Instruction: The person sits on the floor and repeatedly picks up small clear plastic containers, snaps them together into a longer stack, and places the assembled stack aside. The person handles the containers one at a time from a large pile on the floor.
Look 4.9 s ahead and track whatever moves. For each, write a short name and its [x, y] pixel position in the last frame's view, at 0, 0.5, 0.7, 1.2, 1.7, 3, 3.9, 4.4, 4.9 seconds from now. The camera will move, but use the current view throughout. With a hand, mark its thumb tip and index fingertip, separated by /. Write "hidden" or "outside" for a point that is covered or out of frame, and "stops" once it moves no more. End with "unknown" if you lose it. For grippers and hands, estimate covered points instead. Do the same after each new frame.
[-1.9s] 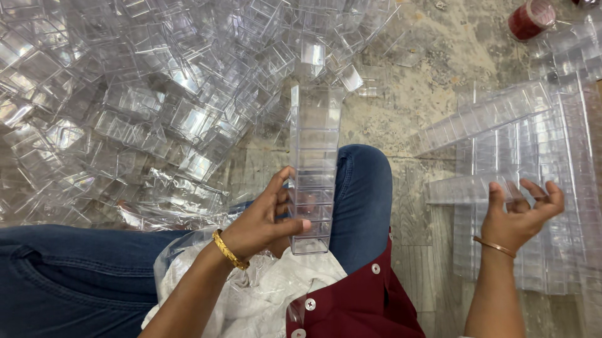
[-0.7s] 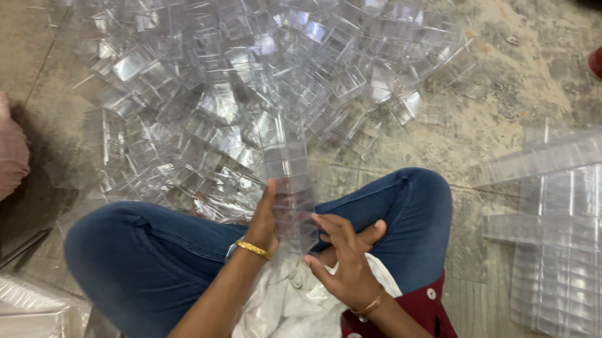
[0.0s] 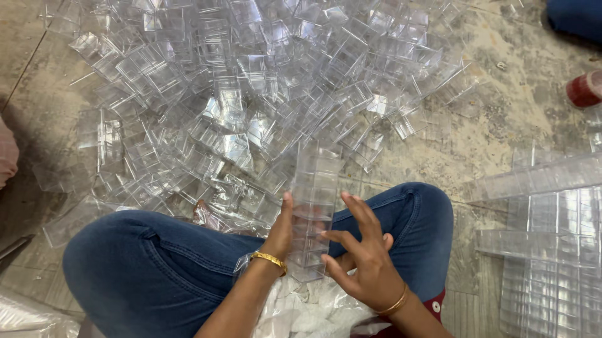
long stack of clear plastic containers: [313, 208] [325, 226] [331, 226] [384, 210] [439, 192] [435, 205] [435, 205] [419, 204] [410, 226]
left hand: [282, 193]/[319, 210] [300, 200]/[325, 221] [305, 204]/[325, 224] [288, 160]/[256, 124] [286, 219]/[281, 182] [302, 207]/[308, 198] [330, 195]/[316, 221] [340, 234]/[346, 216] [314, 199]/[347, 232]
right hand: [324, 259]/[327, 237] [343, 233]/[356, 189] [355, 226]/[366, 198] [344, 240]/[350, 210] [390, 223]/[389, 187] [387, 233]/[397, 189] [366, 249]/[391, 194] [453, 226]/[521, 197] [409, 233]/[440, 191]

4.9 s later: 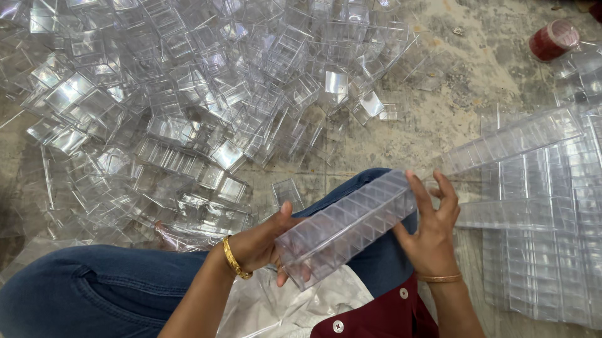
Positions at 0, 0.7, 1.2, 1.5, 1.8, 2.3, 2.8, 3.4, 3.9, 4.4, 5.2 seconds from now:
long stack of clear plastic containers: [346, 228] [529, 229] [497, 146] [499, 142] [487, 147] stops
small clear plastic container: [287, 195] [287, 195] [287, 195] [287, 195] [287, 195] [296, 173] [306, 150] [327, 68] [382, 116] [315, 94] [285, 106]
left hand: [280, 202]/[324, 228] [238, 194]/[240, 181] [242, 198]/[247, 187] [245, 196]/[249, 185] [252, 198]/[255, 183] [226, 183]/[178, 162] [278, 220]/[263, 201] [303, 152]/[303, 142] [321, 254]/[315, 247] [284, 235]/[283, 237] [186, 99]/[205, 77]
right hand: [386, 219]/[407, 174] [441, 217]/[452, 196] [416, 171]/[449, 170] [419, 169]/[434, 176] [412, 175]/[415, 170] [280, 214]/[280, 167] [303, 167]/[338, 124] [335, 103]/[369, 56] [378, 129]/[416, 101] [307, 123]/[334, 80] [303, 136]/[317, 97]

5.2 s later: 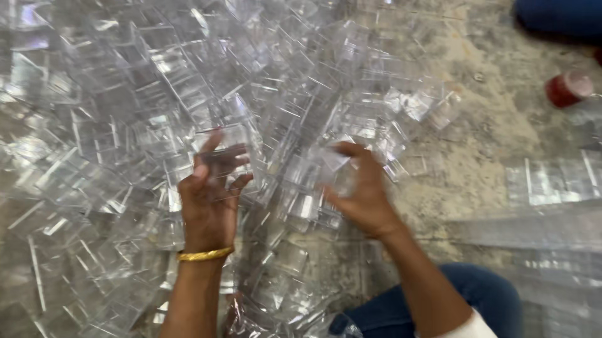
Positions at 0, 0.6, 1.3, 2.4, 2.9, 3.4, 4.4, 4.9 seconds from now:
long stack of clear plastic containers: hidden [293, 182] [297, 207] [298, 195] [308, 206] [302, 186] [331, 185] [306, 160]
small clear plastic container: [229, 160] [293, 182] [299, 218] [297, 206] hidden hidden hidden hidden
small clear plastic container: hidden hidden hidden [376, 148] [336, 186] hidden hidden hidden
small clear plastic container: hidden hidden hidden hidden hidden hidden [362, 158] [323, 135]
left hand: [202, 167]/[219, 133] [264, 167]/[280, 148] [296, 194]/[285, 182] [285, 190]/[292, 190] [290, 194]/[305, 200] [297, 193]/[273, 182] [320, 208]/[301, 192] [302, 199]/[261, 171]
right hand: [325, 190]/[340, 148] [347, 258]/[354, 235] [352, 208]/[342, 169] [382, 168]/[381, 132] [347, 209]/[338, 166] [345, 156]/[373, 120] [363, 185]/[372, 132] [358, 208]/[329, 194]

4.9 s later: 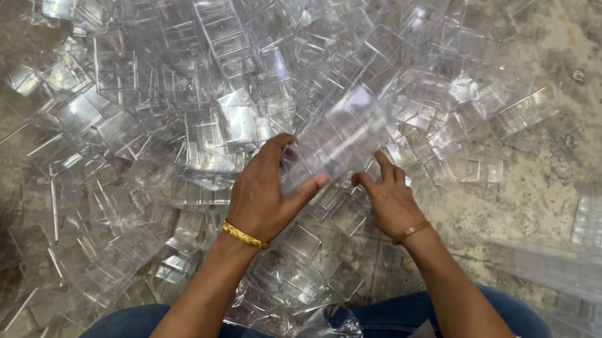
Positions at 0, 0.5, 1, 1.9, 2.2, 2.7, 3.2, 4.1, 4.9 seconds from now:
long stack of clear plastic containers: [337, 139] [351, 155] [369, 169] [303, 115] [295, 119] [346, 79] [422, 34] [392, 87] [405, 100]
small clear plastic container: hidden hidden hidden [362, 215] [324, 205] hidden hidden hidden hidden
left hand: [324, 181]/[287, 142] [336, 191]/[305, 147] [336, 209]/[313, 160] [275, 144]/[292, 112] [271, 138]/[300, 120] [322, 120]/[316, 90] [366, 83]/[383, 51] [359, 128]/[347, 93] [365, 149]/[359, 117]
right hand: [384, 201]/[355, 180] [439, 173]/[448, 136] [488, 171]/[449, 134] [372, 233]/[358, 190] [334, 232]/[338, 187] [385, 185]/[408, 142] [411, 209]/[443, 118] [359, 283]/[365, 242] [358, 292]/[375, 256]

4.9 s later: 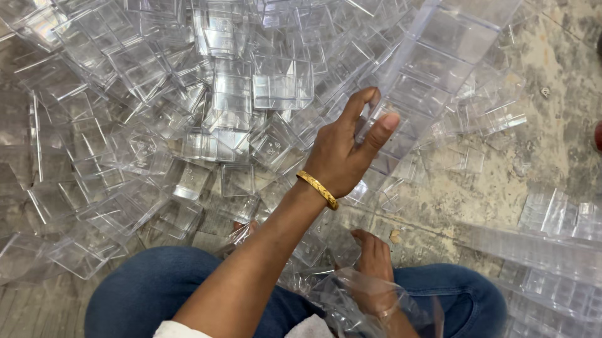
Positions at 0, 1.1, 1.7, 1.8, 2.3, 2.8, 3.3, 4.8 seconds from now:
long stack of clear plastic containers: [428, 84] [405, 176] [435, 136] [433, 121] [438, 112] [443, 116] [445, 121] [406, 179]
left hand: [389, 124]/[373, 96] [384, 186]/[356, 166] [390, 158]/[374, 143] [387, 148]/[367, 132] [400, 139]/[377, 117] [404, 143]/[385, 117] [399, 144]/[380, 123] [373, 122]/[389, 155]
right hand: [337, 264]/[356, 232] [514, 196]/[490, 175] [474, 144]/[468, 142] [413, 150]/[438, 136] [389, 250]/[390, 225] [343, 265]/[341, 226] [349, 255]/[349, 217] [404, 196]/[431, 165]

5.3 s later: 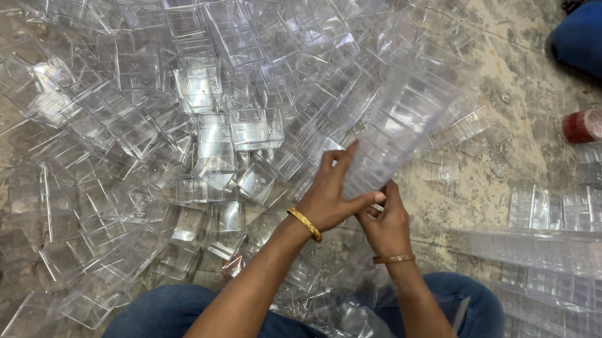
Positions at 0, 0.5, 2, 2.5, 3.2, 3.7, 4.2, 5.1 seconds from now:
long stack of clear plastic containers: [400, 122] [367, 135] [509, 235] [520, 245] [531, 238] stops
small clear plastic container: hidden hidden hidden hidden hidden [393, 191] [366, 191] [381, 193]
left hand: [381, 200]/[354, 140] [330, 165]/[346, 140] [339, 184]/[346, 188] [333, 188]/[342, 184] [327, 195]/[340, 183] [334, 189]/[341, 185] [355, 202]/[350, 173] [359, 198]/[353, 180]
right hand: [354, 203]/[377, 183] [347, 224]/[371, 182] [409, 215]/[431, 217] [439, 234]/[463, 244] [424, 144]/[451, 137] [379, 195]/[401, 164] [389, 217]/[384, 171] [385, 217]/[395, 182]

